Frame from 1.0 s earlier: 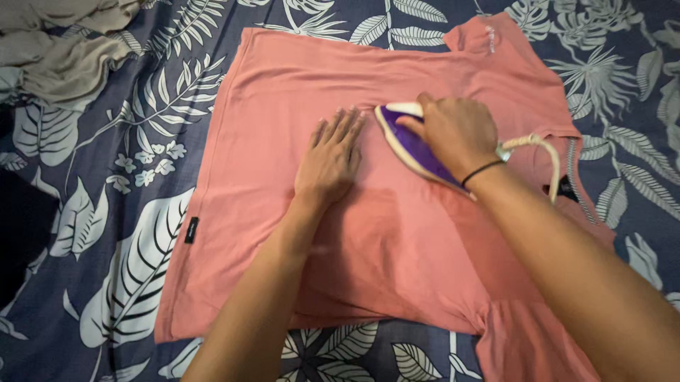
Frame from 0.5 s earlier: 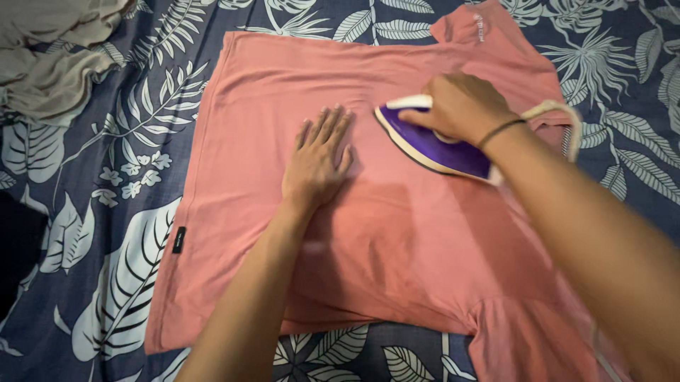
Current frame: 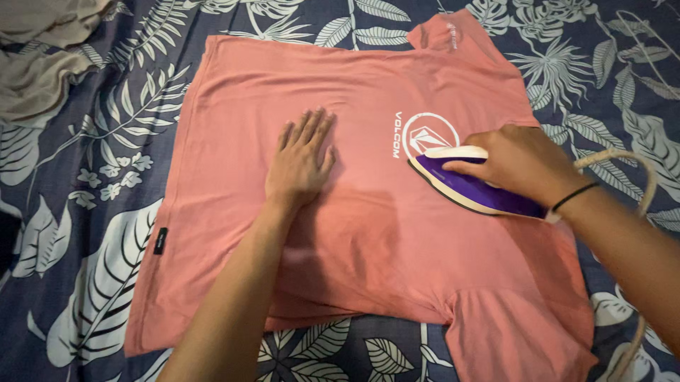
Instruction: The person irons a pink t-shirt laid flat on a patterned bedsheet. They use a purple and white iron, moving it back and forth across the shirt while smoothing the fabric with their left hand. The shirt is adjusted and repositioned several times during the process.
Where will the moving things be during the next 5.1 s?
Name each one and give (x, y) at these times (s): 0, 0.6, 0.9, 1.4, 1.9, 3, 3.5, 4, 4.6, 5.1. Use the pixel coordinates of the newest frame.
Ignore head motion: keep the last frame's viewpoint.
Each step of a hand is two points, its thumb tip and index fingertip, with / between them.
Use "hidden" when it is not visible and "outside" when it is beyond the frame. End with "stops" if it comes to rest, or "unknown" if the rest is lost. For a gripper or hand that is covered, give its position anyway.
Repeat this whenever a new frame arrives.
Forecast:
purple and white iron: (478, 184) (483, 123) (488, 143) (445, 173) (428, 117) (426, 116) (444, 128) (431, 127) (423, 128) (397, 113)
left hand: (329, 152)/(327, 114) (329, 152)/(328, 112) (330, 151)/(329, 113) (331, 146)/(328, 108) (332, 130)/(328, 92) (214, 45)/(218, 44) (307, 50)/(302, 59) (332, 57)/(337, 52) (353, 127)/(350, 92) (347, 128)/(339, 92)
right hand: (450, 169)/(464, 156) (464, 90)/(497, 88) (457, 116)/(489, 114) (415, 158)/(439, 139) (405, 91)/(438, 83) (408, 90)/(440, 86) (417, 104)/(436, 103) (411, 100)/(432, 101) (395, 98)/(418, 107) (378, 85)/(402, 86)

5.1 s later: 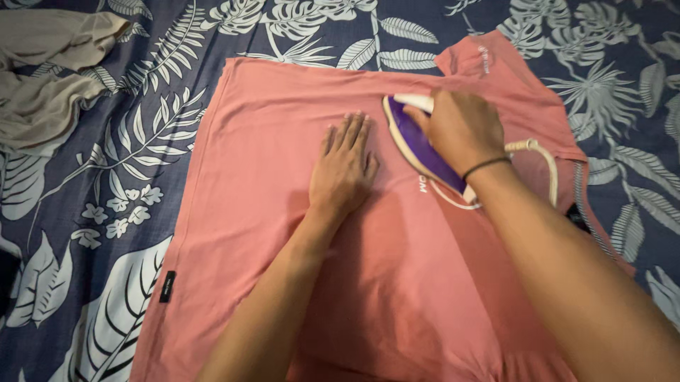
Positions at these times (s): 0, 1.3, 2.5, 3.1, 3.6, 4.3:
purple and white iron: (428, 143) (424, 130) (375, 128) (404, 147) (376, 110) (369, 143)
left hand: (372, 157)/(364, 119) (367, 156)/(363, 120) (237, 155)/(224, 114) (232, 109)/(240, 87) (227, 101)/(226, 77) (278, 150)/(268, 110)
right hand: (408, 114)/(433, 114) (399, 92)/(431, 94) (340, 111)/(376, 105) (372, 131)/(394, 129) (346, 80)/(383, 80) (340, 124)/(375, 117)

